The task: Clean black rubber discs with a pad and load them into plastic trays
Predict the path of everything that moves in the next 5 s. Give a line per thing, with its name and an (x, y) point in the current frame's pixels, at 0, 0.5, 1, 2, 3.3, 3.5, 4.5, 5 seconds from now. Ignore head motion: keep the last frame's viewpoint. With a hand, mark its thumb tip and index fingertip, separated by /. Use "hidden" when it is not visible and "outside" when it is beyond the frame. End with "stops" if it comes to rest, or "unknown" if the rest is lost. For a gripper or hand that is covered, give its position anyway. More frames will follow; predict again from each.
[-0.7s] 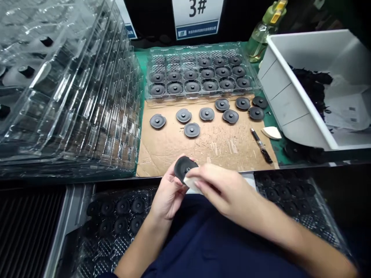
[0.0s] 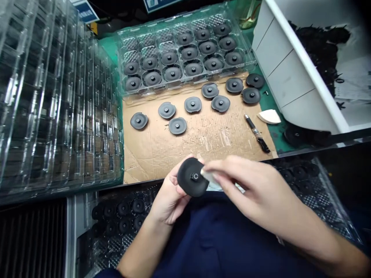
black rubber disc: (193, 177) (204, 179) (196, 166) hidden (180, 152) (177, 152) hidden (188, 163)
white triangular cleaning pad: (209, 177) (193, 152) (205, 144) hidden (197, 152) (207, 139) hidden (205, 155)
left hand: (193, 183)/(192, 156) (203, 175)/(207, 159) (181, 161)/(199, 150) unknown
right hand: (210, 176)/(197, 174) (205, 152)/(187, 160) (206, 152)/(202, 141) (190, 164)/(175, 157) (202, 148)/(192, 147) (207, 143)/(199, 140) (203, 151)/(187, 156) (209, 152)/(201, 148)

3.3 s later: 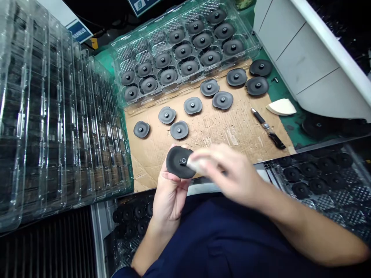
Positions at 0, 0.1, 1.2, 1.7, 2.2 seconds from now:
black rubber disc: (181, 162) (178, 163) hidden (189, 176) hidden
white triangular cleaning pad: (197, 164) (210, 143) hidden (210, 160) hidden
left hand: (179, 165)/(172, 141) (171, 167)/(169, 143) unknown
right hand: (204, 158)/(193, 156) (210, 148)/(202, 144) (202, 166)/(186, 171) (214, 156)/(205, 152) (205, 162)/(183, 166)

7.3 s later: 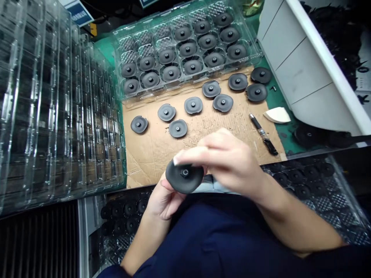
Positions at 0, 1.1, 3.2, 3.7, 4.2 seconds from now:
white triangular cleaning pad: (180, 160) (209, 146) stops
right hand: (206, 153)/(185, 157) (217, 206)/(206, 196) unknown

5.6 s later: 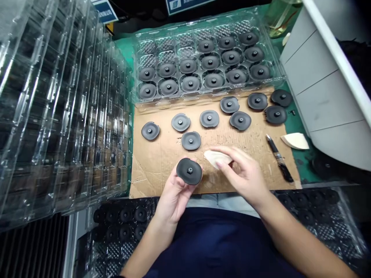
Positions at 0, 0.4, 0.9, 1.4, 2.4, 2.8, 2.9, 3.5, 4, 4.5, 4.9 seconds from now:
black rubber disc: (189, 171) (197, 166) (206, 192) (203, 196) (195, 204) (218, 277) (211, 257) (199, 208) (202, 205) (195, 208) (196, 222)
white triangular cleaning pad: (217, 159) (188, 177) (231, 192) hidden hidden hidden (219, 208) (213, 240) (248, 194) (197, 237) (254, 218)
left hand: (185, 176)/(189, 160) (202, 186)/(197, 164) (206, 198)/(200, 168) unknown
right hand: (213, 166)/(205, 157) (204, 192)/(187, 181) (230, 196)/(212, 191) (219, 188)/(196, 187) outside/(183, 242) outside (224, 209)/(203, 202) (216, 233)/(197, 215) (248, 193)/(239, 182) (214, 248)/(189, 226) (257, 216)/(243, 203)

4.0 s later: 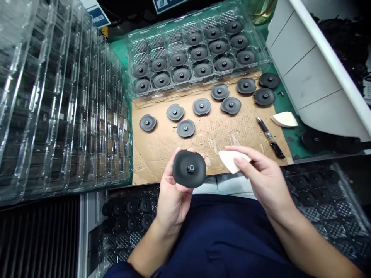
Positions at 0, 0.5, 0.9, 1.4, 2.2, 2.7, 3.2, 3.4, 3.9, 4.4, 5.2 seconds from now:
black rubber disc: (189, 169) (186, 175) (188, 189) (186, 197) (188, 203) (188, 196) (199, 210) (189, 205) (200, 199) (201, 192) (193, 174)
white triangular cleaning pad: (232, 161) (181, 183) (239, 182) (209, 204) (228, 204) (192, 215) (187, 201) (214, 163) (206, 184) (204, 187) (201, 193)
left hand: (194, 178)/(180, 151) (194, 188)/(187, 157) (171, 197)/(181, 159) (181, 204)/(184, 175) (176, 214)/(186, 180) (195, 209)/(191, 173) (192, 215)/(200, 180) (178, 214)/(190, 181) (202, 202)/(209, 179) (199, 177)/(204, 162) (199, 177)/(195, 157)
right hand: (232, 160)/(225, 152) (195, 191)/(176, 180) (242, 179)/(231, 172) (212, 207)/(197, 201) (230, 196)/(218, 192) (194, 219)/(175, 207) (212, 194)/(190, 192) (218, 161)/(209, 155) (207, 184)/(187, 189) (207, 169)/(182, 175) (193, 182)/(179, 183)

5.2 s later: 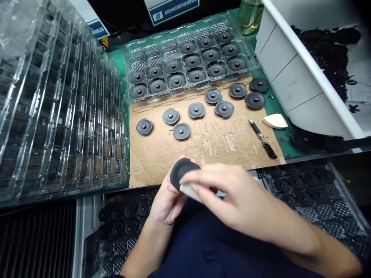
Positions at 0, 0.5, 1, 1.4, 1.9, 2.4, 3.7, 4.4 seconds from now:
black rubber disc: (184, 175) (194, 198) (192, 199) (188, 188) (185, 178) (172, 181) (143, 195) (161, 199)
white triangular cleaning pad: (191, 192) (205, 173) (216, 158) (209, 161) (202, 163) (162, 171) (152, 205) (198, 165)
left hand: (189, 177)/(188, 158) (201, 199)/(200, 177) (184, 203)/(196, 178) (188, 188)/(195, 178) (171, 182)/(186, 159) (183, 180)/(185, 163) (140, 205)/(149, 173) (145, 209)/(170, 176)
right hand: (183, 181)/(170, 183) (205, 204)/(181, 198) (216, 163)/(205, 157) (187, 183)/(170, 186) (205, 160)/(197, 157) (180, 184)/(166, 177) (153, 203)/(142, 201) (196, 171)/(187, 161)

